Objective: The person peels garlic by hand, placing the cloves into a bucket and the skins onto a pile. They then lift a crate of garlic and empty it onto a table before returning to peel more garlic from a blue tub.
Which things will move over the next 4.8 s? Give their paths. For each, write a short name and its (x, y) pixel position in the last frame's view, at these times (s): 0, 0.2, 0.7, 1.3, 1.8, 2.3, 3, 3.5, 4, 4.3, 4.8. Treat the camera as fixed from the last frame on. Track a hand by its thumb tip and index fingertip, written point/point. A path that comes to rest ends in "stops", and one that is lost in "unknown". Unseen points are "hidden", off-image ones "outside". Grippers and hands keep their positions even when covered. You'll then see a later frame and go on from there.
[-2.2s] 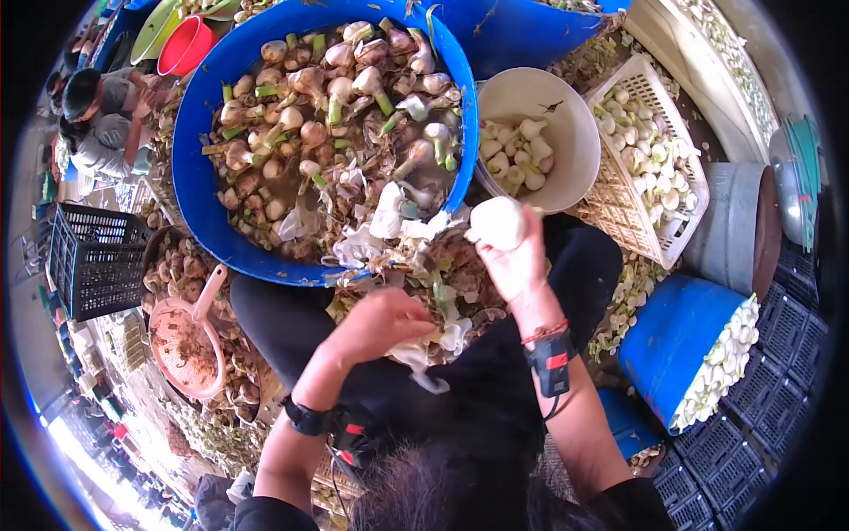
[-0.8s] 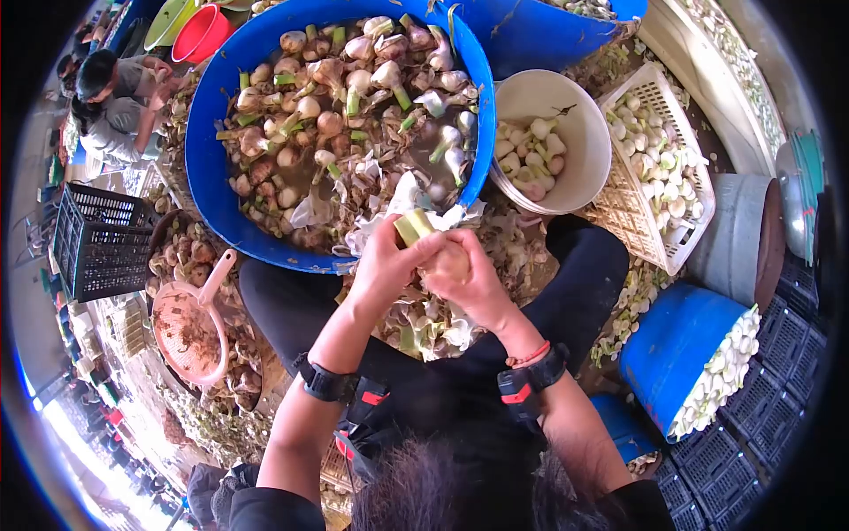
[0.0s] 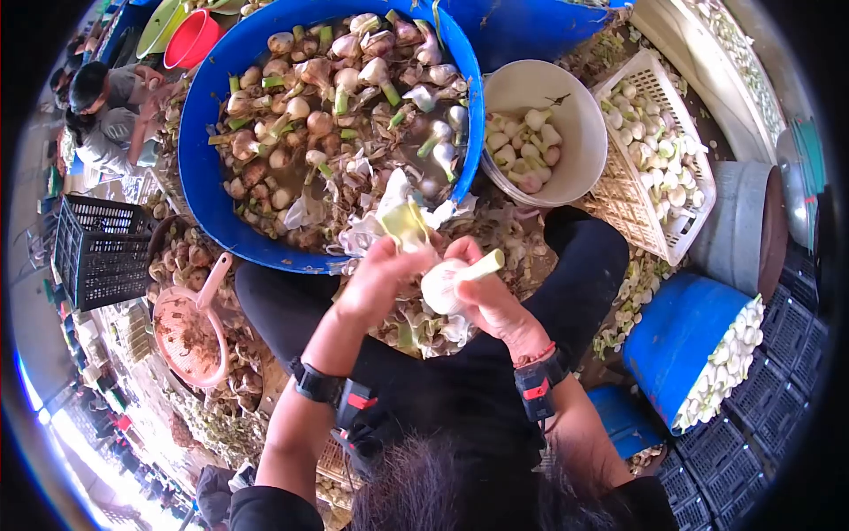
garlic bulb: (447, 285) (491, 246) (558, 146) hidden hidden hidden hidden hidden hidden hidden hidden
garlic bulb: hidden hidden hidden (436, 217) (437, 232) (441, 237) (454, 243) (452, 268) (463, 244) (454, 240) (612, 181)
left hand: (424, 247)/(431, 239) (444, 308)/(441, 301) (430, 197)/(444, 176) (422, 215)/(422, 215) (418, 224)/(424, 226) (423, 228)/(428, 234) (441, 231)/(436, 236) (432, 239)/(434, 243) (419, 246)/(403, 254) (433, 259)/(430, 250) (419, 275)/(418, 276)
right hand: (453, 280)/(447, 256) (522, 216)/(492, 216) (573, 172)/(542, 169) (426, 242)/(429, 194) (426, 253)/(435, 210) (435, 262)/(438, 218) (482, 221)/(444, 226) (452, 271)/(438, 249) (483, 243)/(459, 227) (459, 244)/(455, 236) (642, 183)/(623, 165)

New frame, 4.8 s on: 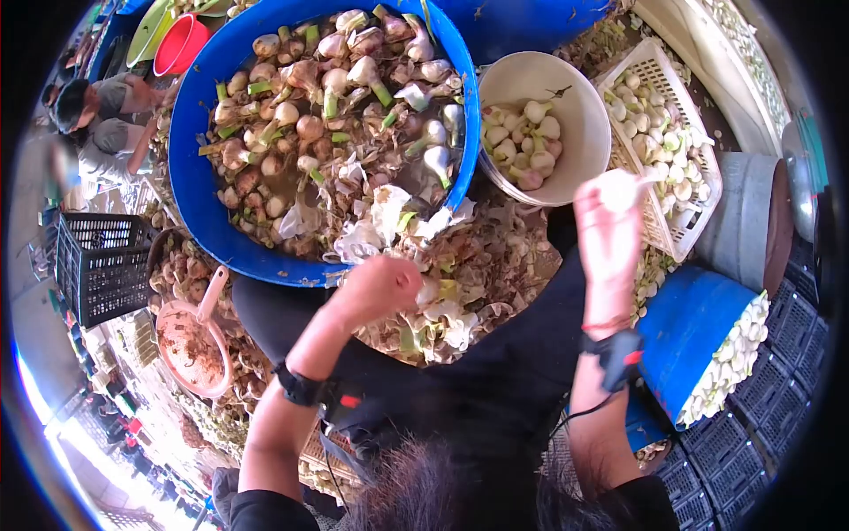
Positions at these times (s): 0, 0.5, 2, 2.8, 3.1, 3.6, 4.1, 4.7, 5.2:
garlic bulb: (436, 159) (428, 171) (444, 251) (466, 246) (467, 236) hidden hidden hidden hidden
garlic bulb: (434, 131) (434, 131) (434, 131) (434, 131) (434, 131) (434, 131) (455, 198) (454, 241) (452, 265)
left hand: (415, 289)/(414, 289) (437, 167)/(428, 166) (440, 252)/(434, 244) (453, 251)/(448, 219) (444, 245)/(442, 232) (415, 184)/(420, 165) (440, 194)/(442, 184) (433, 220)/(434, 220) (422, 242)/(419, 237)
right hand: (651, 192)/(630, 172) (507, 195)/(508, 169) (437, 304)/(453, 215) (499, 223)/(467, 214) (470, 248)/(473, 226) (661, 178)/(638, 155) (445, 224)/(462, 175) (458, 245)/(449, 217) (464, 264)/(455, 237)

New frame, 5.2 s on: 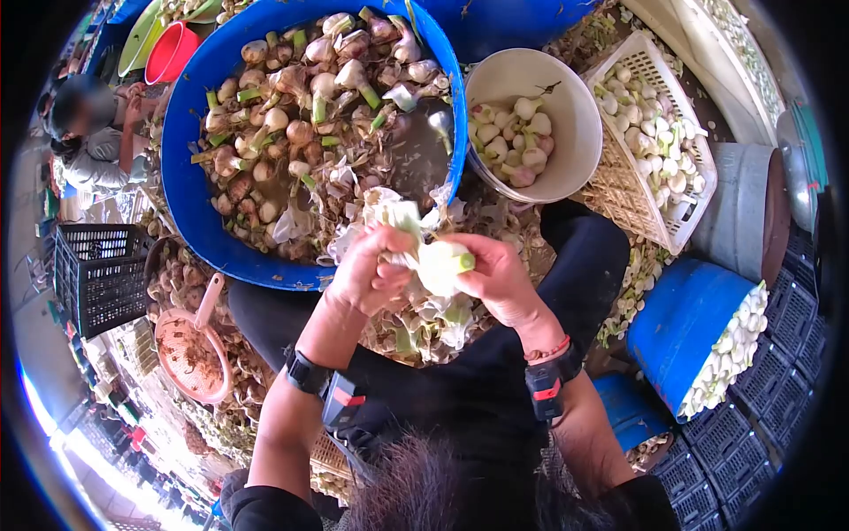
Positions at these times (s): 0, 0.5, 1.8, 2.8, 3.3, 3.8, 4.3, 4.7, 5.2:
garlic bulb: (440, 267) (467, 250) hidden hidden hidden hidden hidden hidden hidden
garlic bulb: (439, 123) (439, 123) (415, 167) (403, 256) (411, 257) (433, 277) (462, 245) hidden hidden
left hand: (410, 245)/(407, 240) (422, 270)/(411, 258) (428, 180)/(424, 180) (391, 243)/(403, 251) (419, 267)/(424, 260) (398, 247)/(401, 248) (448, 267)/(446, 252) (387, 187)/(384, 186) (368, 204)/(356, 183)
right hand: (452, 265)/(443, 238) (498, 236)/(471, 220) (493, 179)/(488, 157) (409, 258)/(401, 238) (434, 256)/(419, 246) (450, 263)/(435, 255) (497, 225)/(476, 222) (570, 177)/(554, 166) (493, 205)/(477, 194)

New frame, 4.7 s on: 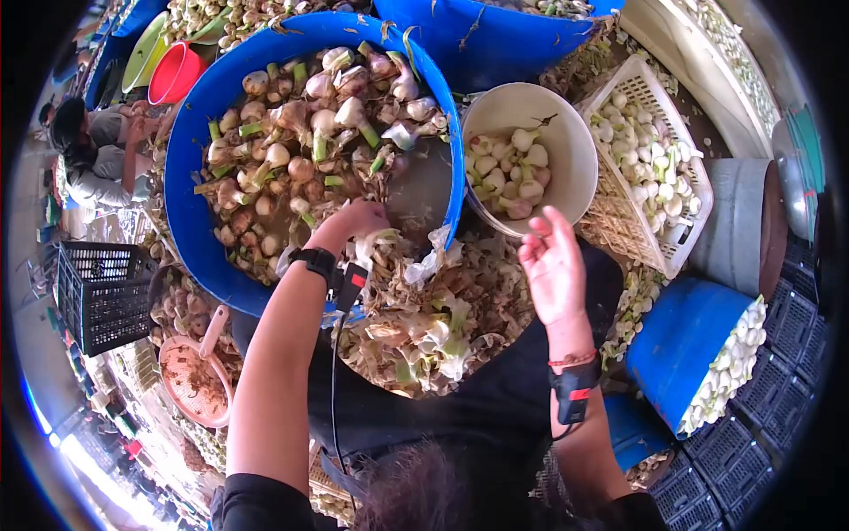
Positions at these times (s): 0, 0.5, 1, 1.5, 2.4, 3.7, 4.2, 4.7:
garlic bulb: hidden hidden (371, 306) (396, 340) (403, 339) hidden hidden hidden
garlic bulb: hidden hidden hidden hidden hidden hidden (384, 288) (400, 314)
left hand: (386, 226)/(384, 224) (369, 243)/(356, 221) (355, 305)/(358, 266) (374, 327)/(380, 326) (375, 340)/(386, 331) (315, 240)/(324, 224) (357, 289)/(365, 280) (372, 320)/(378, 313)
right hand: (563, 223)/(549, 211) (488, 258)/(473, 246) (373, 290)/(367, 277) (383, 364)/(399, 313) (413, 361)/(411, 326) (482, 239)/(474, 227) (382, 304)/(389, 270) (398, 321)/(392, 291)

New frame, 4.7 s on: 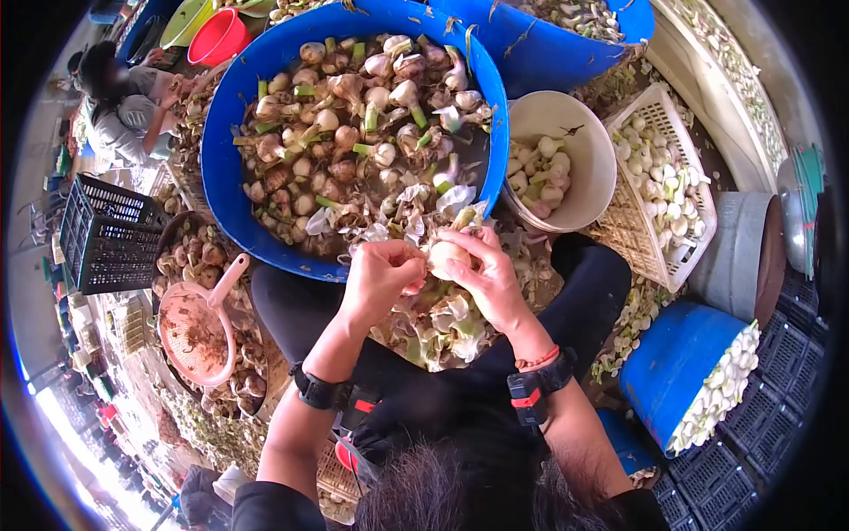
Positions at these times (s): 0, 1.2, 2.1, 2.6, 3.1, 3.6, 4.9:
garlic bulb: (448, 259) (452, 269) (439, 296) (640, 230) hidden hidden hidden
garlic bulb: hidden hidden hidden hidden (398, 236) (417, 257) (480, 258)
left hand: (419, 264)/(424, 261) (416, 252)/(413, 250) (420, 260)/(409, 259) (362, 230)/(363, 225) (396, 253)/(400, 215) (400, 246)/(407, 243) (426, 329)/(414, 325)
right hand: (446, 265)/(443, 237) (455, 280)/(469, 249) (457, 280)/(433, 277) (652, 215)/(624, 200) (431, 232)/(433, 209) (406, 280)/(416, 233) (498, 237)/(458, 226)

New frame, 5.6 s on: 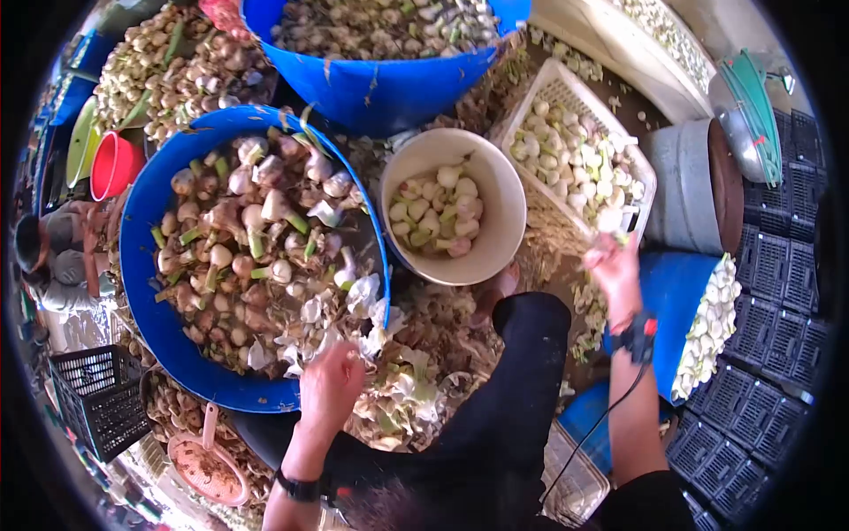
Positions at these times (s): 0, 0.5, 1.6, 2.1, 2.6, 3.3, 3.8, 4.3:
white plastic crate: (573, 162) (573, 162) (562, 176) (555, 181) (661, 187) (731, 82) (664, 10) outside
left hand: (359, 367)/(354, 352) (394, 271)/(361, 250) (534, 138)/(525, 104) (529, 108)/(523, 110) (641, 83)/(642, 84) outside outside unknown
right hand: (634, 229)/(612, 234) (600, 325)/(601, 326) (620, 260)/(624, 258) (628, 220)/(624, 233) (710, 265)/(713, 272) (790, 178)/(787, 184) (738, 55)/(733, 59) (719, 26)/(713, 27)

